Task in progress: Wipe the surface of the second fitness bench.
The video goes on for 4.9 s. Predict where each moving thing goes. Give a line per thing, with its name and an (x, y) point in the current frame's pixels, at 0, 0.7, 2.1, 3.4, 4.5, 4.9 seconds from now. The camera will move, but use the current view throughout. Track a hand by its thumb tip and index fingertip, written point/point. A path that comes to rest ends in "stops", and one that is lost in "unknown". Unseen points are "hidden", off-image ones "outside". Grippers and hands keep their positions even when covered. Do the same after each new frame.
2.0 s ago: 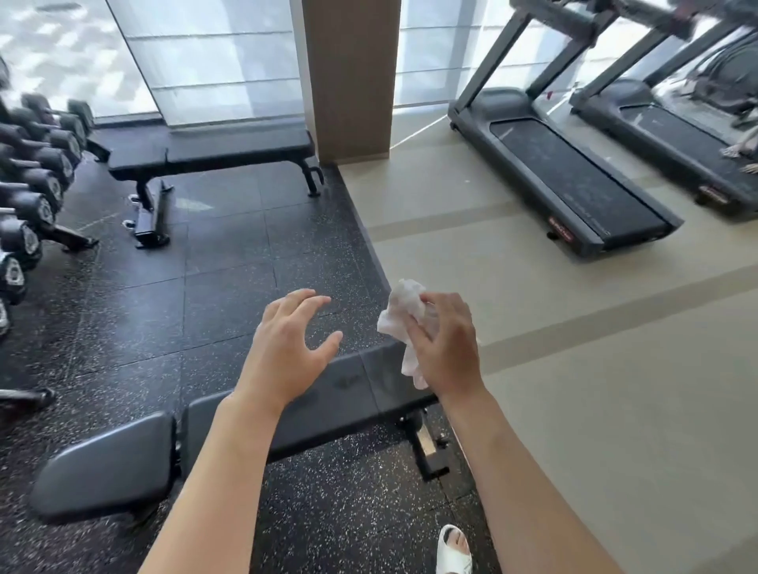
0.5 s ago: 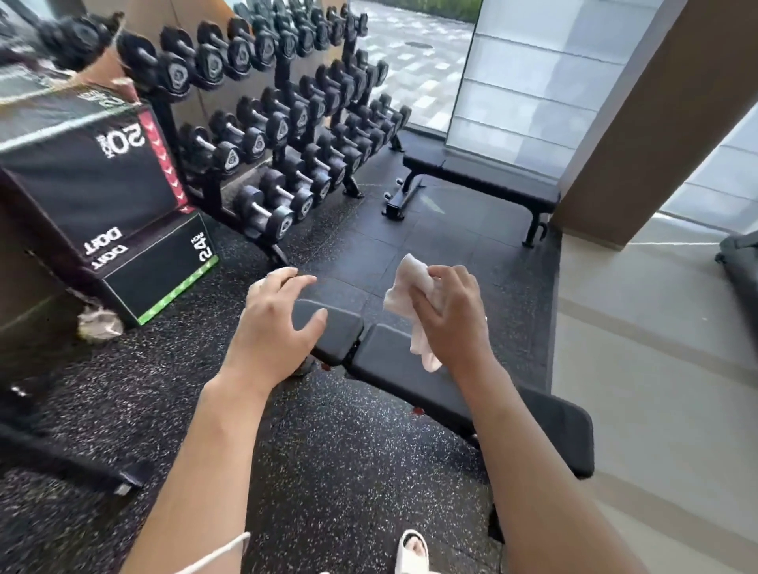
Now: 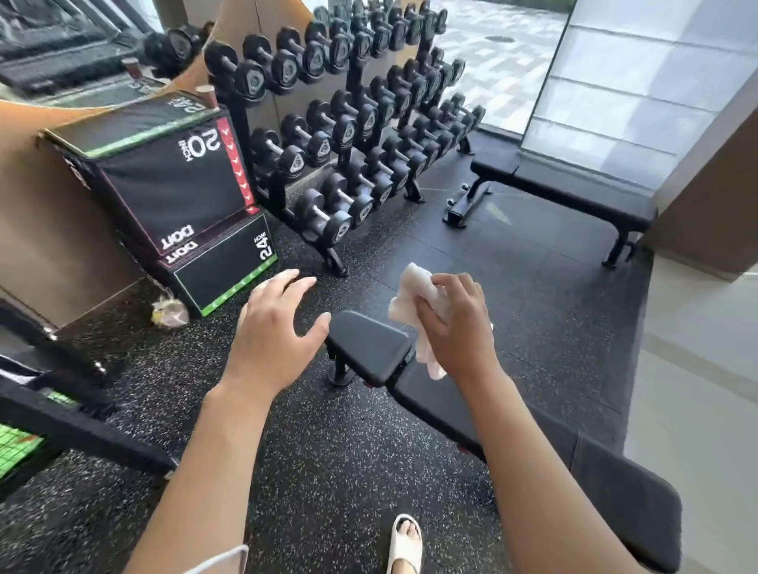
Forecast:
white cleaning cloth: (417, 310) (411, 229) (263, 159) (356, 112) (415, 83) (472, 75)
left hand: (324, 314)/(311, 279) (333, 218)/(321, 193) (167, 151)/(164, 133) (304, 87)/(307, 72) (379, 61)/(386, 50) (436, 54)/(444, 43)
right hand: (421, 298)/(428, 284) (412, 216)/(418, 205) (259, 146)/(271, 140) (357, 103)/(365, 102) (418, 77)/(424, 75) (475, 69)/(482, 68)

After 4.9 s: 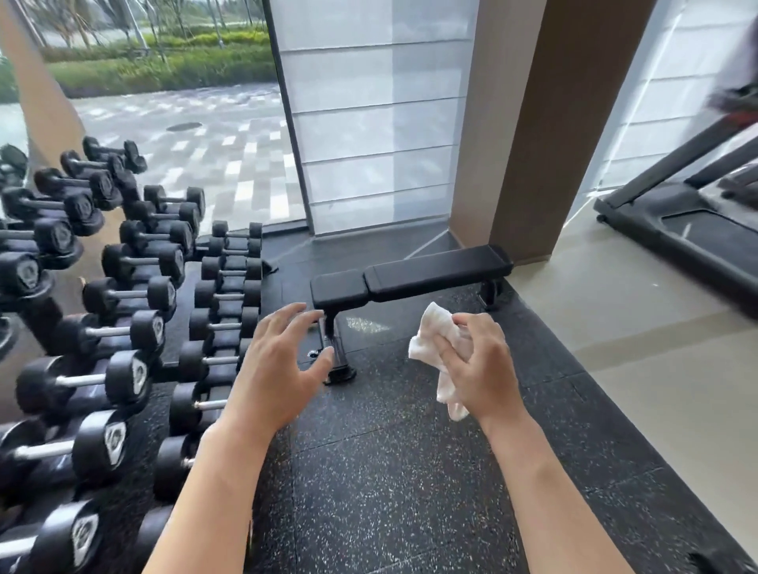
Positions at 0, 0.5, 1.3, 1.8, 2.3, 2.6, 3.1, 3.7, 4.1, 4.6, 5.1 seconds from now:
white cleaning cloth: (441, 350) (457, 276) (369, 200) (377, 170) (348, 169) (321, 173) (316, 203) (317, 263) (311, 281) (314, 282) (327, 295)
left hand: (328, 350)/(318, 311) (362, 270)/(355, 241) (310, 209)/(304, 193) (328, 178)/(321, 165) (307, 171)/(299, 161) (281, 171)/(275, 162) (282, 206)/(278, 200) (307, 280)/(303, 275) (316, 300)/(310, 296) (313, 299)/(311, 300) (311, 288)/(308, 281)
right hand: (440, 337)/(448, 327) (457, 263)/(465, 257) (366, 191)/(373, 188) (374, 163)/(379, 161) (346, 164)/(348, 159) (320, 170)/(321, 165) (315, 200)/(315, 197) (316, 262)/(315, 258) (307, 282)/(309, 281) (312, 279)/(314, 281) (327, 296)/(325, 293)

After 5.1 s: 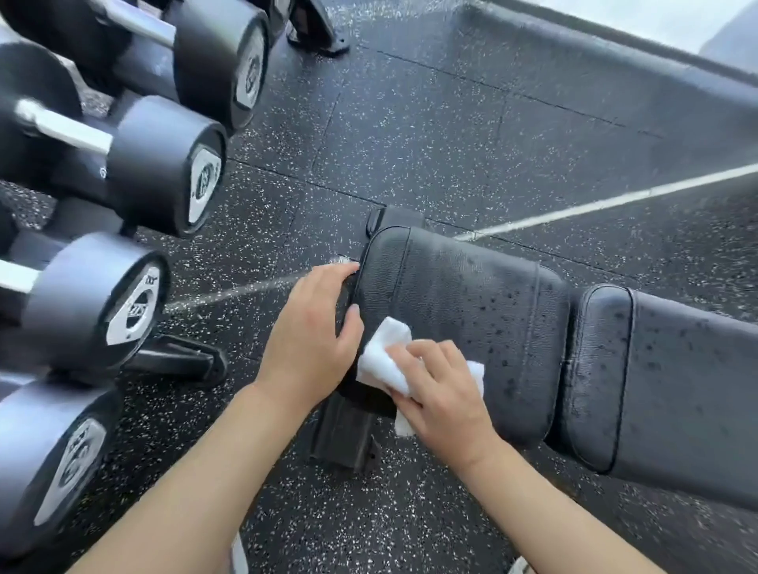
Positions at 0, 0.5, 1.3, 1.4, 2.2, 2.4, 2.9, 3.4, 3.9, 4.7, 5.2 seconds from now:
white cleaning cloth: (399, 366) (455, 234) (428, 238) (440, 246) (452, 331) (486, 393) (459, 335) (528, 257) (454, 368) (405, 373) (428, 386)
left hand: (349, 309)/(353, 268) (385, 293)/(397, 261) (382, 296)/(393, 264) (383, 296)/(393, 264) (383, 296)/(391, 264) (383, 294)/(391, 263) (384, 296)/(395, 264) (383, 296)/(394, 263) (383, 295)/(392, 262) (378, 295)/(393, 267) (373, 293)/(395, 266)
right hand: (395, 373)/(396, 349) (451, 222)/(460, 216) (423, 230)/(432, 228) (443, 243)/(449, 232) (447, 343)/(452, 313) (479, 399)/(487, 371) (453, 339)/(465, 314) (530, 248)/(540, 234) (449, 371)/(452, 350) (394, 378)/(399, 355) (421, 398)/(421, 362)

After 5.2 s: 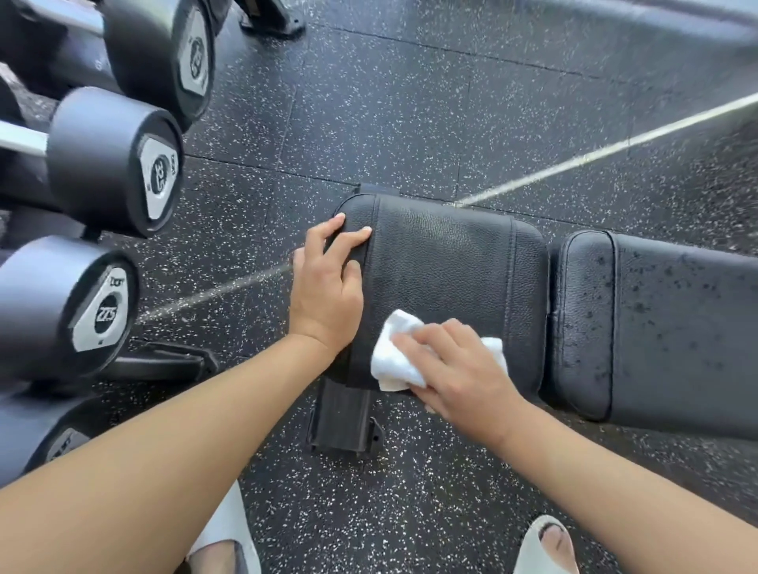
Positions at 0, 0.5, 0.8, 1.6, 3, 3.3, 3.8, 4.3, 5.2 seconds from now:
white cleaning cloth: (412, 353) (461, 329) (379, 210) (316, 210) (495, 250) (512, 224) (448, 201) (489, 216) (494, 267)
left hand: (346, 265)/(366, 234) (317, 295)/(317, 264) (315, 327)/(311, 299) (324, 359)/(305, 325) (406, 254)/(407, 213) (419, 254)/(413, 219) (413, 266)/(412, 219) (416, 267)/(413, 219) (417, 257)/(409, 221)
right hand: (406, 365)/(402, 330) (459, 336)/(452, 303) (372, 217)/(386, 205) (310, 213)/(338, 212) (497, 253)/(508, 227) (510, 225)/(522, 207) (440, 187)/(451, 200) (478, 197)/(488, 214) (507, 279)/(501, 257)

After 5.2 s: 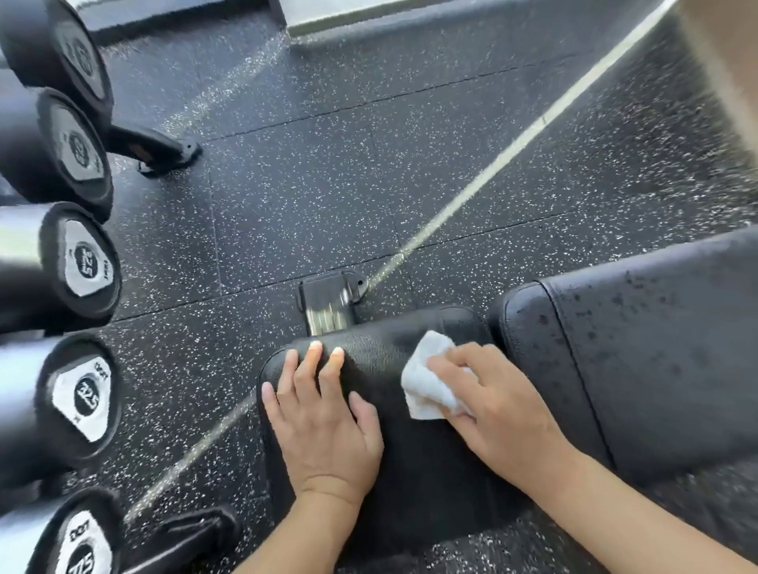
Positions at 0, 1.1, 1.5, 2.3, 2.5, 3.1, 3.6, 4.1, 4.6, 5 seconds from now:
white cleaning cloth: (432, 378) (480, 443) (465, 377) outside (411, 573) outside (470, 508) (459, 345) (545, 346) (538, 340)
left hand: (353, 397)/(334, 357) (431, 480)/(443, 419) (433, 479)/(438, 412) (426, 472)/(437, 406) (425, 471)/(436, 406) (427, 473)/(440, 411) (444, 481)/(432, 401) (431, 479)/(436, 406) stops
right hand: (451, 387)/(436, 363) (492, 463)/(488, 436) (480, 389)/(472, 372) (423, 573)/(444, 571) (406, 563)/(423, 555) outside/(305, 560) (468, 530)/(486, 498) (486, 356)/(473, 329) (542, 342)/(574, 341) (513, 326)/(509, 303)

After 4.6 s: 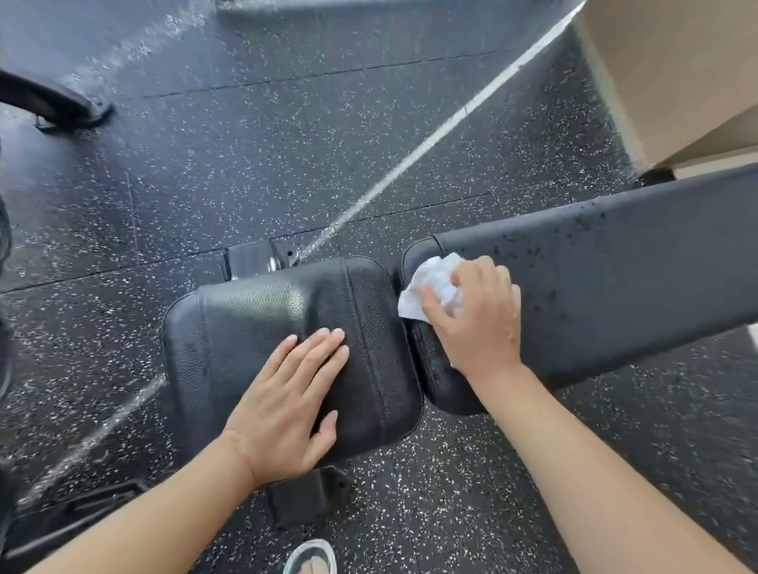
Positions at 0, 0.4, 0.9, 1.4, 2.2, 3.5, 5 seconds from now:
white cleaning cloth: (434, 290) (430, 287) (478, 337) (413, 265) (430, 297) (441, 258) (468, 258)
left hand: (329, 412)/(340, 346) (331, 412)/(341, 348) (373, 361)/(374, 320) (379, 340)/(369, 303) (380, 341)/(369, 304) (380, 340)/(370, 306) (437, 272)/(414, 246)
right hand: (430, 286)/(457, 286) (410, 275)/(407, 254) (479, 359)/(467, 318) (396, 253)/(401, 243) (433, 297)/(418, 275) (446, 242)/(435, 226) (464, 254)/(461, 230)

